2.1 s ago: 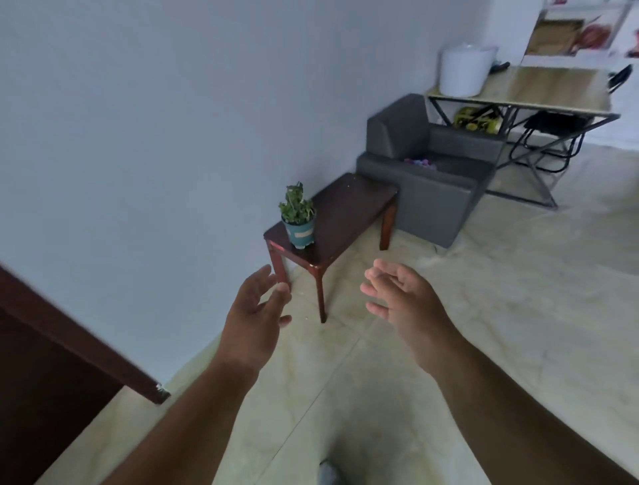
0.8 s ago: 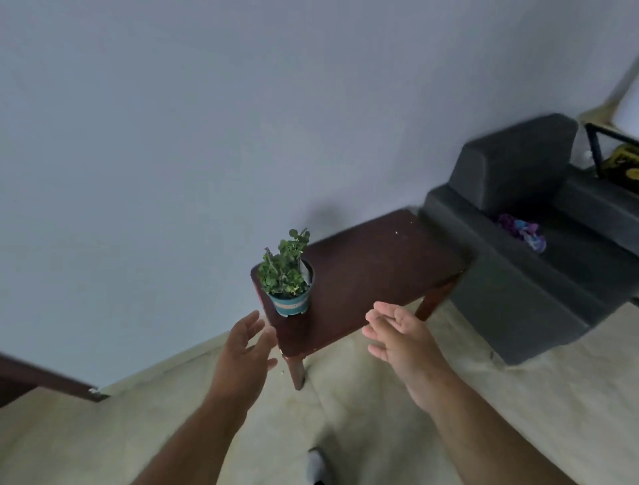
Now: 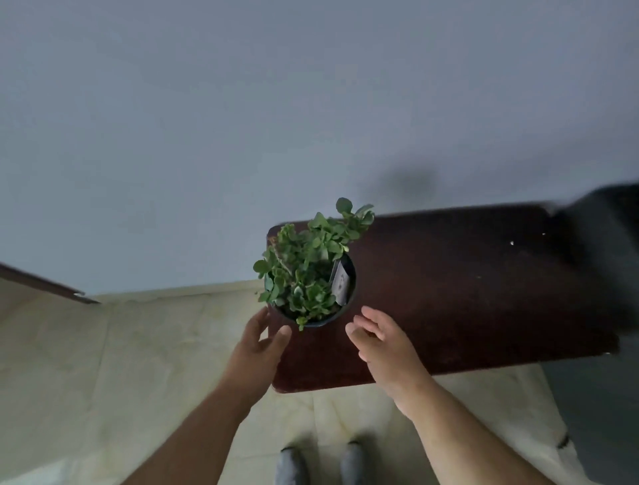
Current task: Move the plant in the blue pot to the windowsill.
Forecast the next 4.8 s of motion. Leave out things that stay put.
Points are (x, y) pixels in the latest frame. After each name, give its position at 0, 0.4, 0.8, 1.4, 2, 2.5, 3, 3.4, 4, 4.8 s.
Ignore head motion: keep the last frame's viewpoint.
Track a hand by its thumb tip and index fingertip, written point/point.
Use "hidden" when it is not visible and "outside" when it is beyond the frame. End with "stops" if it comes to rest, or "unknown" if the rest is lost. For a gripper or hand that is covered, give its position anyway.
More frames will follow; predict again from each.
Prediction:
leafy plant in blue pot: (312, 280) (311, 282) (311, 279) outside hidden hidden hidden hidden hidden outside
left hand: (286, 327)/(272, 306) (293, 317)/(288, 298) (292, 313)/(287, 291) unknown
right hand: (348, 326)/(359, 306) (335, 315)/(345, 275) (336, 310)/(341, 269) unknown

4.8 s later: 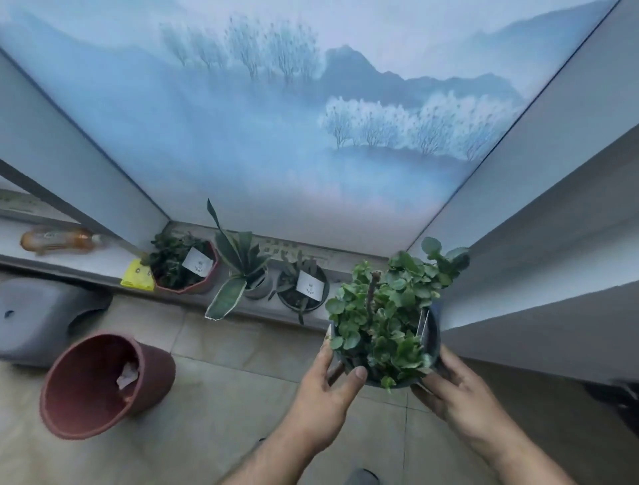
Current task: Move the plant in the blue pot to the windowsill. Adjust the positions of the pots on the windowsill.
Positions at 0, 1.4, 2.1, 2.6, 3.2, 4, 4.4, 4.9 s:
leafy plant in blue pot: (385, 328) (366, 289) stops
left hand: (368, 368)/(347, 336) (352, 326)/(339, 305) (138, 428)/(138, 394) (57, 377)/(49, 344) (144, 291)/(136, 276) (150, 268)/(154, 260) (159, 274)/(167, 273) (158, 272)/(163, 262)
right hand: (413, 370)/(413, 332) (385, 327)/(387, 320) (271, 357)/(266, 346) (177, 347)/(177, 336) (180, 285)/(184, 276) (204, 283)/(212, 285) (207, 278)/(206, 270) (198, 292)/(197, 288)

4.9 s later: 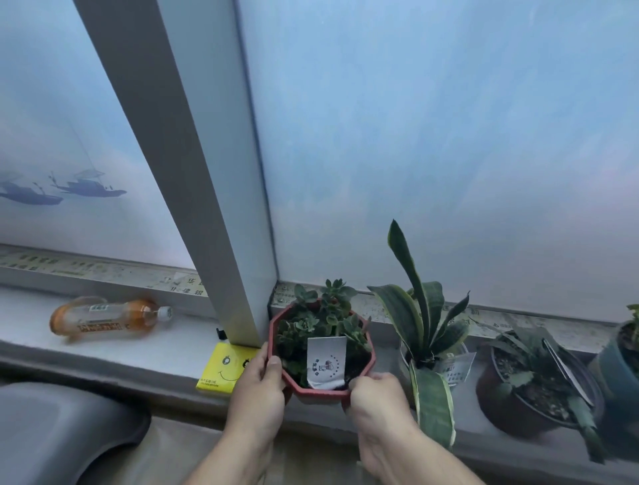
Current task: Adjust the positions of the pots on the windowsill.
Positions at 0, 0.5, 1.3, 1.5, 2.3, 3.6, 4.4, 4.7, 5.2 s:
snake plant in small pale pot: (427, 345) (427, 345) (427, 345) (427, 345) (423, 354) (436, 366) (428, 364) stops
left hand: (278, 356)/(282, 339) (279, 361)/(284, 338) (279, 331)/(266, 302) (361, 373)/(366, 356) (449, 389)/(417, 350) (428, 364)/(407, 405) (409, 360)/(423, 362) (421, 405)/(412, 389) (519, 369)/(506, 343)
right hand: (354, 393)/(346, 385) (360, 377)/(359, 358) (349, 377)/(365, 336) (484, 321)/(472, 333) (467, 343)/(438, 347) (470, 387)/(458, 375) (459, 384)/(450, 373) (465, 390)/(453, 388) outside

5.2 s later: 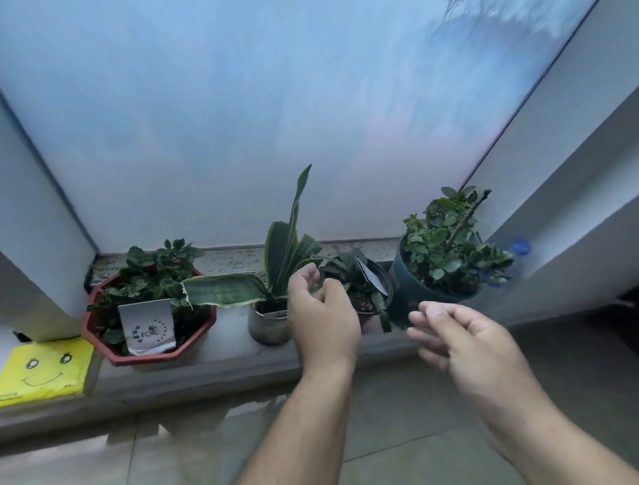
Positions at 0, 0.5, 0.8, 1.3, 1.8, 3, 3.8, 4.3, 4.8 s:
small cactus in dark round pot: (359, 287) (359, 287) (359, 287) (365, 292) (363, 292) (361, 293) (362, 292) (383, 292) (383, 292)
left hand: (328, 282)/(319, 264) (351, 313)/(340, 298) (364, 335)/(347, 318) (369, 307)/(344, 311) (357, 294)/(342, 303) (348, 309)/(336, 307) (346, 305)/(351, 311) (411, 312)/(405, 317) (440, 286)/(426, 279)
right hand: (428, 310)/(414, 312) (420, 303)/(414, 303) (397, 305)/(389, 308) (398, 300)/(394, 306) (390, 307)/(389, 308) (385, 310)/(381, 313) (385, 308)/(384, 298) (478, 309)/(476, 311) (481, 271)/(475, 272)

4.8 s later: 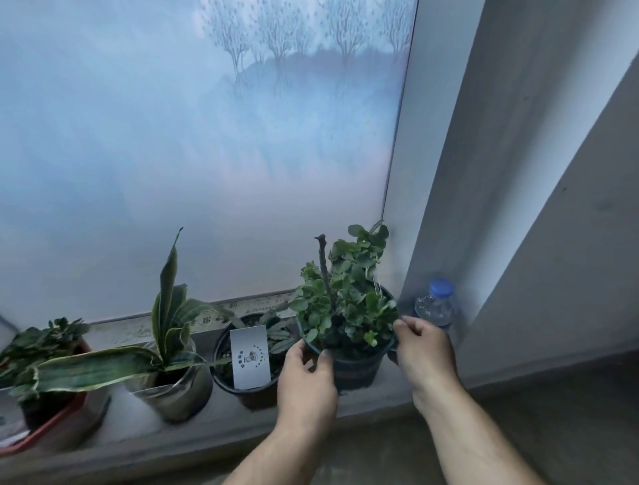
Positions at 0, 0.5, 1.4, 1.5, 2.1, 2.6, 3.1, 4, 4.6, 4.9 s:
leafy plant in blue pot: (346, 315) (344, 321) (352, 334) (351, 336) (346, 328) stops
left hand: (327, 347)/(320, 337) (310, 339)/(304, 328) (307, 349)/(308, 341) (313, 355)/(307, 344) (321, 352)/(318, 322) (313, 367)/(295, 339) (245, 377)/(237, 346) outside outside outside
right hand: (394, 321)/(384, 322) (381, 349)/(380, 354) (385, 365)/(380, 368) (392, 351)/(386, 351) (391, 338)/(388, 337) (399, 337)/(393, 340) (262, 405)/(266, 422) (74, 429)/(70, 440) outside/(11, 406) outside/(12, 406)

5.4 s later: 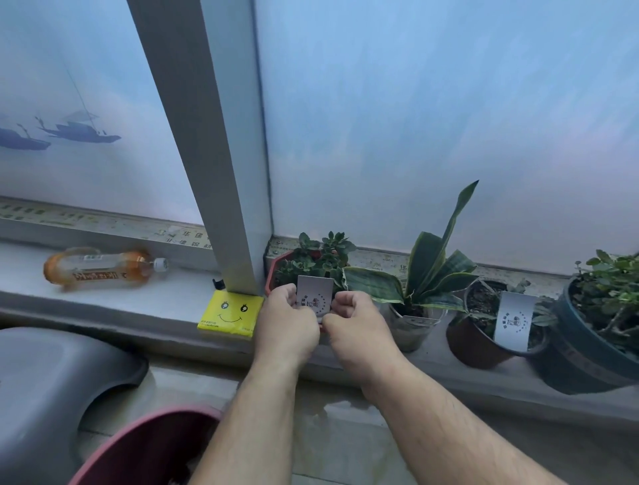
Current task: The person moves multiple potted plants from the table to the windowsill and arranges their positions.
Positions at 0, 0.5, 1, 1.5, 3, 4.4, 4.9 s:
left hand: (303, 316)/(313, 289) (300, 313)/(307, 288) (340, 260)/(341, 248) (415, 343)/(410, 313) (431, 328)/(403, 300) (418, 340)/(403, 297) (417, 339)/(403, 297)
right hand: (326, 321)/(331, 298) (325, 322)/(330, 300) (429, 340)/(420, 309) (451, 319)/(443, 314) (445, 314)/(438, 323) stops

